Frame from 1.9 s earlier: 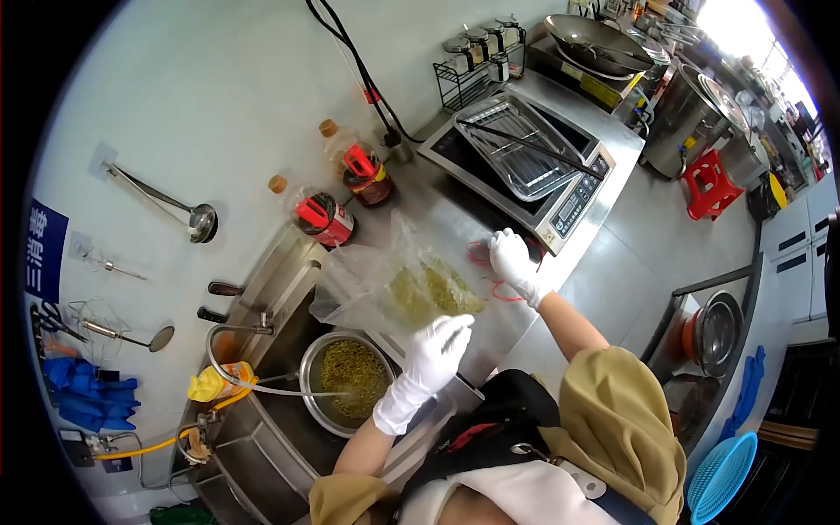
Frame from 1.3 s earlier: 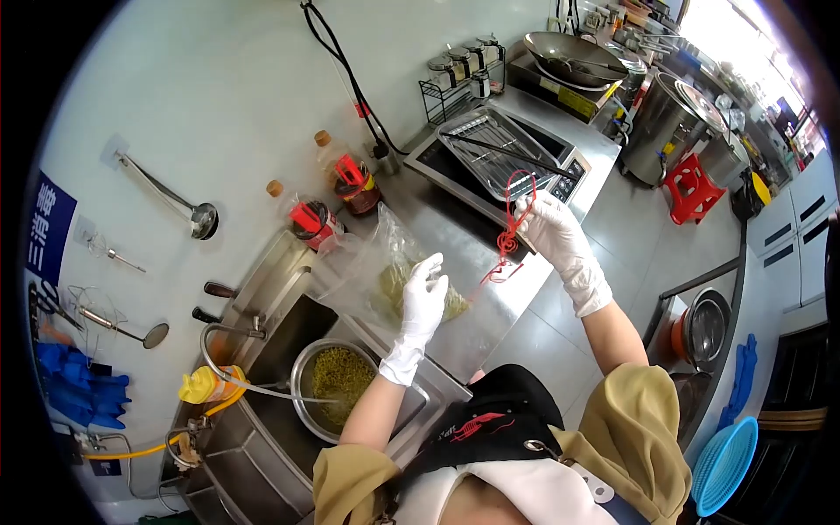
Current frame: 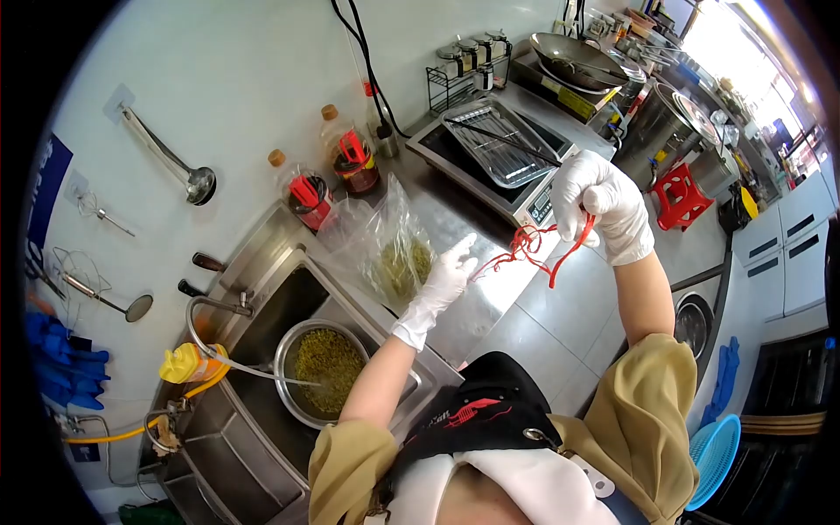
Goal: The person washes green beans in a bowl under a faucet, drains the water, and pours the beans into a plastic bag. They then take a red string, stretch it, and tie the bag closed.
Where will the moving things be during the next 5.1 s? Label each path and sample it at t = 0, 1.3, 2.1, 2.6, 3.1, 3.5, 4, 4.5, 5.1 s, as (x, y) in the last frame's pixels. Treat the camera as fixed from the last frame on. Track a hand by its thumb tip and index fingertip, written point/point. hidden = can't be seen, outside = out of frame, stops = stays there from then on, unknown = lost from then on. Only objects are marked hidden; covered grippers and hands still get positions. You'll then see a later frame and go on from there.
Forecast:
tangled red plastic string: (528, 244) (459, 221) (279, 297) (183, 383) (173, 383) (180, 352) (225, 312) (284, 279) (310, 269)
left hand: (474, 259)/(474, 240) (397, 133)/(410, 117) (49, 332)/(47, 320) (64, 367)/(56, 343) unknown
right hand: (584, 202)/(566, 228) (469, 154)/(445, 136) (468, 277)/(476, 290) (393, 325)/(372, 316) (314, 393)/(303, 394) (335, 364)/(330, 370) (394, 343)/(391, 343) (443, 275)/(429, 268) (491, 307)/(483, 311)

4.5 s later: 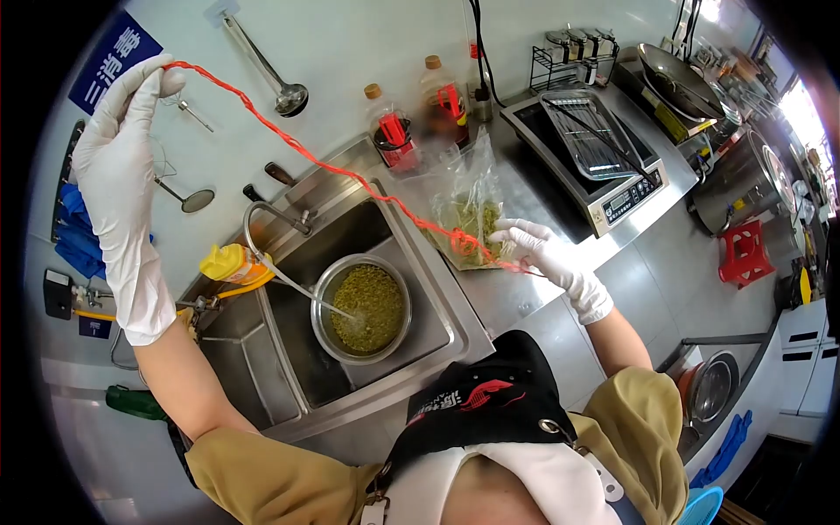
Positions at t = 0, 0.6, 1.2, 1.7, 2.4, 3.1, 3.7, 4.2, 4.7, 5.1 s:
tangled red plastic string: (364, 181) (391, 179) (370, 197) (294, 189) (235, 425) (204, 359) (183, 281) (256, 234) (482, 190) (507, 194)
left hand: (158, 78)/(167, 61) (161, 90)/(169, 79) (190, 87)/(200, 76) (193, 143)/(205, 122) outside/(141, 521) unknown
right hand: (511, 233)/(498, 225) (547, 279)/(538, 282) (524, 277)/(513, 281) (432, 251)/(426, 237) (316, 213)/(315, 209) unknown

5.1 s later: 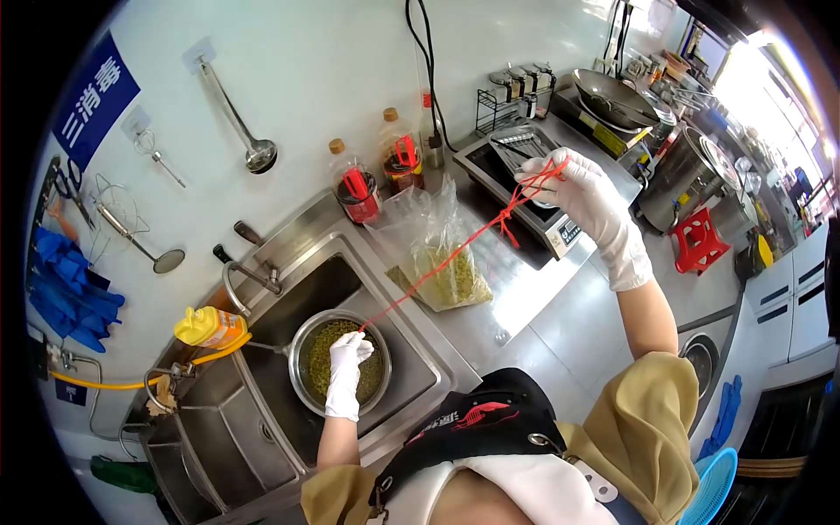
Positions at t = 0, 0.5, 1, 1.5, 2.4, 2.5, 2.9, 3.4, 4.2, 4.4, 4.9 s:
tangled red plastic string: (479, 232) (493, 259) (482, 244) (481, 249) (414, 273) (365, 304) (282, 465) outside outside hidden hidden
left hand: (358, 334)/(363, 335) (355, 304)/(361, 303) (451, 236)/(453, 232) (358, 249)/(362, 250) (422, 313)/(418, 291) (365, 333)/(364, 317) (244, 478)/(247, 464) outside outside outside outside
right hand: (558, 160)/(547, 164) (583, 175)/(574, 175) (490, 257)/(474, 246) (511, 240)/(505, 248) (421, 206)/(404, 200) (391, 232)/(375, 223) (308, 446)/(299, 437) outside outside outside outside

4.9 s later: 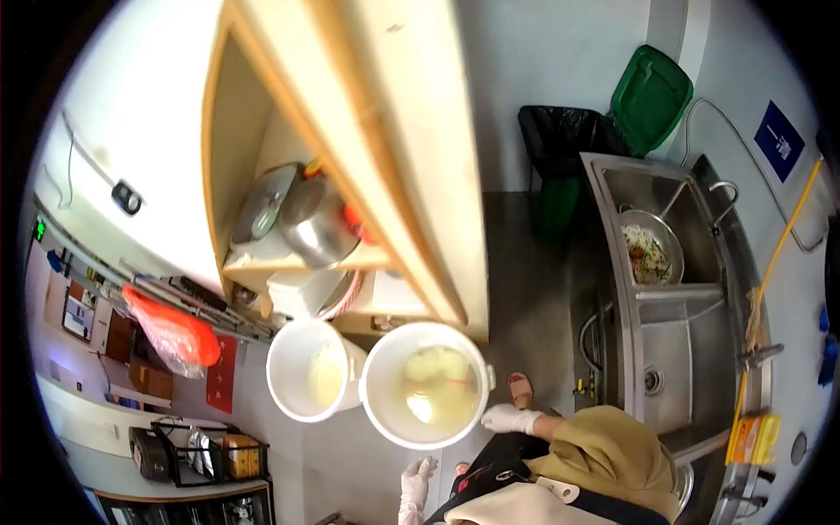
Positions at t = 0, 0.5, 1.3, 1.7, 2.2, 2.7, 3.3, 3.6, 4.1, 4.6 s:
red plastic string: hidden hidden hidden hidden hidden hidden (141, 293) (141, 293) (113, 286) (102, 297)
bunch of red and clear plastic bags: (175, 335) (175, 335) (175, 335) (175, 335) (175, 335) (175, 335) (154, 341) (142, 343) (147, 339) (103, 337)
left hand: (427, 461)/(431, 459) outside (133, 396)/(136, 393) (111, 313)/(112, 310) (117, 288)/(117, 286) (111, 297)/(112, 296) (129, 327)/(131, 323) (125, 327)/(128, 324) (134, 327)/(136, 322) (105, 330)/(99, 318)
right hand: (487, 422)/(485, 422) (414, 455)/(420, 452) (167, 343)/(168, 337) (177, 346)/(179, 341) (200, 362)/(206, 361) (162, 340)/(163, 329) (132, 353)/(134, 345) (149, 307)/(154, 305) (113, 290)/(115, 291) (109, 309)/(113, 313)

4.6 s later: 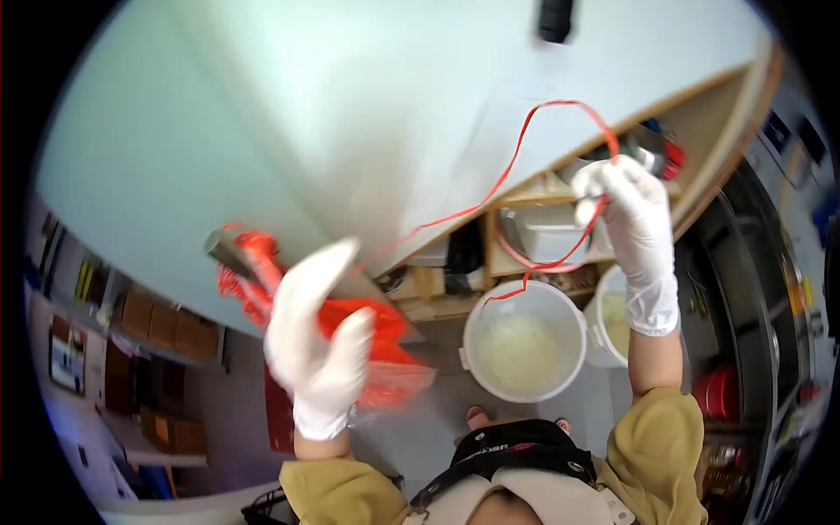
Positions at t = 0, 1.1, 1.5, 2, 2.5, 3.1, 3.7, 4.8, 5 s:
red plastic string: (597, 121) (816, 359) hidden hidden hidden hidden hidden hidden hidden
left hand: (374, 309)/(337, 254) (820, 346)/(816, 352) unknown
right hand: (606, 170)/(595, 187) (802, 369)/(796, 368) (818, 358)/(814, 355) unknown

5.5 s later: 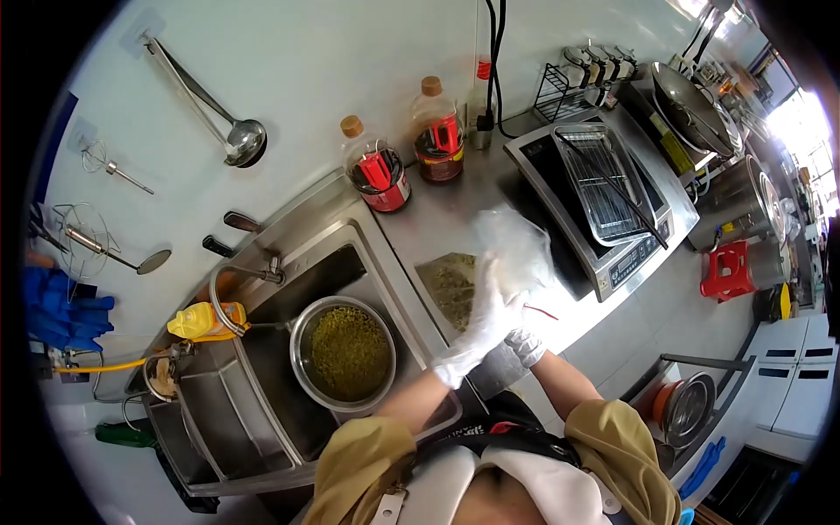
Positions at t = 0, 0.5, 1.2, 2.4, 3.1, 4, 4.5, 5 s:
red plastic string: (538, 311) (500, 287) (531, 279) (502, 324) (481, 356) (518, 328) (512, 304) (502, 326)
clear plastic bag of green beans: (470, 286) (483, 291) (482, 292) (486, 293) (498, 279) (508, 309) (509, 307) (513, 300)
left hand: (514, 292)/(486, 262) (500, 310)/(481, 275) (490, 293)/(484, 275) (496, 289)/(492, 279) (497, 303)/(495, 291) (507, 295)/(507, 294) (510, 298)/(501, 284) (507, 288)/(509, 283)
right hand: (478, 281)/(478, 270) (471, 313)/(465, 291) (529, 291)/(530, 282) (512, 292)/(504, 277) (503, 308)/(494, 306) (528, 286)/(498, 278) (525, 291)/(518, 284) (512, 312)/(523, 285)

